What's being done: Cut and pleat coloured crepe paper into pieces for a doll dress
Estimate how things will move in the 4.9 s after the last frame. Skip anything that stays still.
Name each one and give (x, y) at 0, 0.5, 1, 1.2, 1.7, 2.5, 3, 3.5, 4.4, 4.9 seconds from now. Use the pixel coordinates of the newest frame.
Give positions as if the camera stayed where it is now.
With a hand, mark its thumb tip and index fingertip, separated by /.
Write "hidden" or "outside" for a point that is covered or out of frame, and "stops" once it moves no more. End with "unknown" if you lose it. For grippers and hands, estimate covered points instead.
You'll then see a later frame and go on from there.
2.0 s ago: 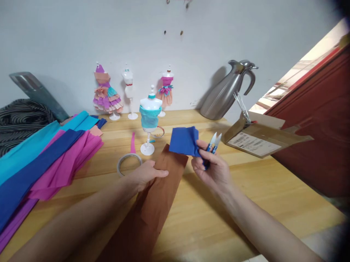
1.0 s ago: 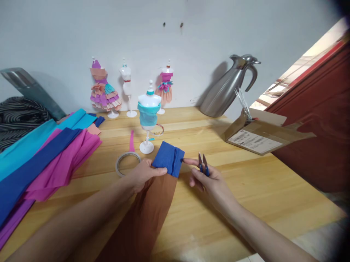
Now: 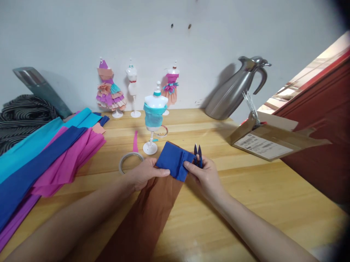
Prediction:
small dark blue crepe paper piece: (175, 161) (176, 160) (177, 161) (175, 164) (176, 166) (173, 156) stops
blue-handled thread snips: (198, 157) (200, 157) (202, 158) (199, 166) (196, 171) (204, 164) (189, 183) (190, 183) (188, 181) (187, 181)
left hand: (173, 173)/(175, 169) (173, 170)/(176, 171) (174, 173)/(175, 171) (173, 173)/(174, 172) (172, 171)/(173, 170) (172, 166)/(171, 167) stops
right hand: (182, 161)/(185, 162) (185, 161)/(186, 150) (185, 162)/(186, 152) (186, 166)/(186, 154) (186, 167)/(186, 157) (200, 164)/(196, 173) (185, 184)/(187, 194) (179, 177)/(181, 187) (180, 175)/(179, 186) (181, 175)/(181, 187)

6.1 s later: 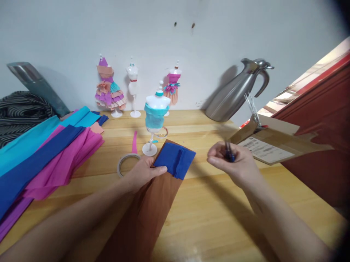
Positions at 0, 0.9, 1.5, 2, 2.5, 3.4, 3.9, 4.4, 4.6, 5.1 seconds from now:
blue-handled thread snips: (229, 152) (199, 149) (199, 146) (209, 155) (198, 187) (189, 183) stops
right hand: (204, 156)/(213, 159) (186, 153)/(197, 158) (185, 153)/(194, 155) (197, 160)/(200, 166) (199, 192)/(187, 191) (186, 178)/(183, 190) (186, 178)/(184, 190) stops

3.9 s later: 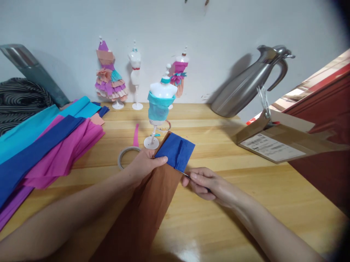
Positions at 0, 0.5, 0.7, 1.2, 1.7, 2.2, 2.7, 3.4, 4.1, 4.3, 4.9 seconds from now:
blue-handled thread snips: (191, 178) (191, 178) (191, 178) (191, 178) (191, 178) (191, 178) (191, 179) (190, 178) (191, 179) (190, 179) (184, 176)

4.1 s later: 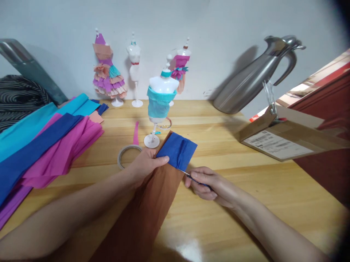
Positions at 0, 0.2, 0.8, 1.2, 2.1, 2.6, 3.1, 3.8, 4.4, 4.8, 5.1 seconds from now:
small dark blue crepe paper piece: (178, 151) (179, 153) (179, 154) (179, 155) (180, 155) (180, 156) (181, 157) (177, 156) (188, 162) (195, 168) (184, 164)
long brown crepe paper strip: (148, 205) (148, 206) (150, 207) (150, 208) (150, 207) (150, 208) (150, 209) (149, 209) (147, 209) (145, 211) (142, 211)
blue-handled thread snips: (192, 178) (192, 179) (186, 175) (186, 176) (186, 176) (185, 177) (185, 177) (189, 178) (203, 179) (200, 185) (193, 180)
left hand: (176, 160)/(173, 163) (176, 161)/(174, 165) (177, 163)/(172, 169) stops
right hand: (190, 174)/(189, 186) (188, 174)/(186, 186) (186, 172)/(194, 185) (186, 175)/(186, 187) (186, 174)/(196, 187) (186, 176)/(196, 186) (185, 175)/(195, 187) (187, 174)/(196, 185) (218, 183)/(202, 192) (204, 196)/(184, 187) (190, 188)/(180, 180)

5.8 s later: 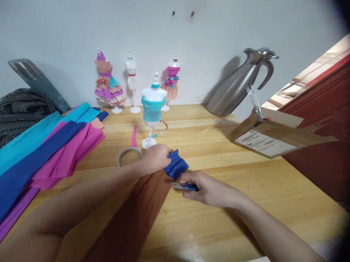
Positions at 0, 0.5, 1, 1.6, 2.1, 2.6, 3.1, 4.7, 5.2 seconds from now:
small dark blue crepe paper piece: (176, 165) (174, 167) (184, 152) (174, 151) stops
long brown crepe paper strip: (139, 208) (138, 212) (139, 213) (145, 204) (141, 197) (136, 199) (120, 197) (121, 201) (116, 200)
blue-handled thread snips: (186, 187) (180, 162) (195, 151) (180, 147) (195, 155) (173, 165) (182, 157) (168, 164) (159, 171)
left hand: (169, 159)/(168, 162) (155, 177)/(147, 170) (153, 182)/(148, 178) (160, 183)/(166, 168) (167, 173)/(168, 169) (158, 170)/(160, 164) (141, 159)/(145, 150) (141, 172)/(153, 159) (139, 167)/(145, 159)
right hand: (183, 191)/(186, 190) (182, 169)/(175, 162) (188, 152)/(187, 151) (176, 153)/(188, 159) (197, 154)/(184, 162) (178, 167)/(176, 177) (197, 160)/(180, 164) (162, 172)/(161, 176) (164, 179)/(165, 186)

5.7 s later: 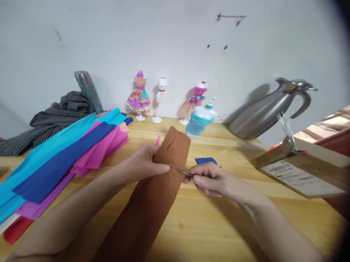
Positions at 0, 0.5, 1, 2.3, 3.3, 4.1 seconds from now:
blue-handled thread snips: (189, 175) (184, 174) (179, 173) (177, 172) (177, 171) (183, 170)
right hand: (192, 178)/(188, 187) (186, 177)/(198, 188) (181, 173)/(194, 186) (180, 174)/(189, 183) (180, 173)/(189, 184) (184, 168)/(192, 176)

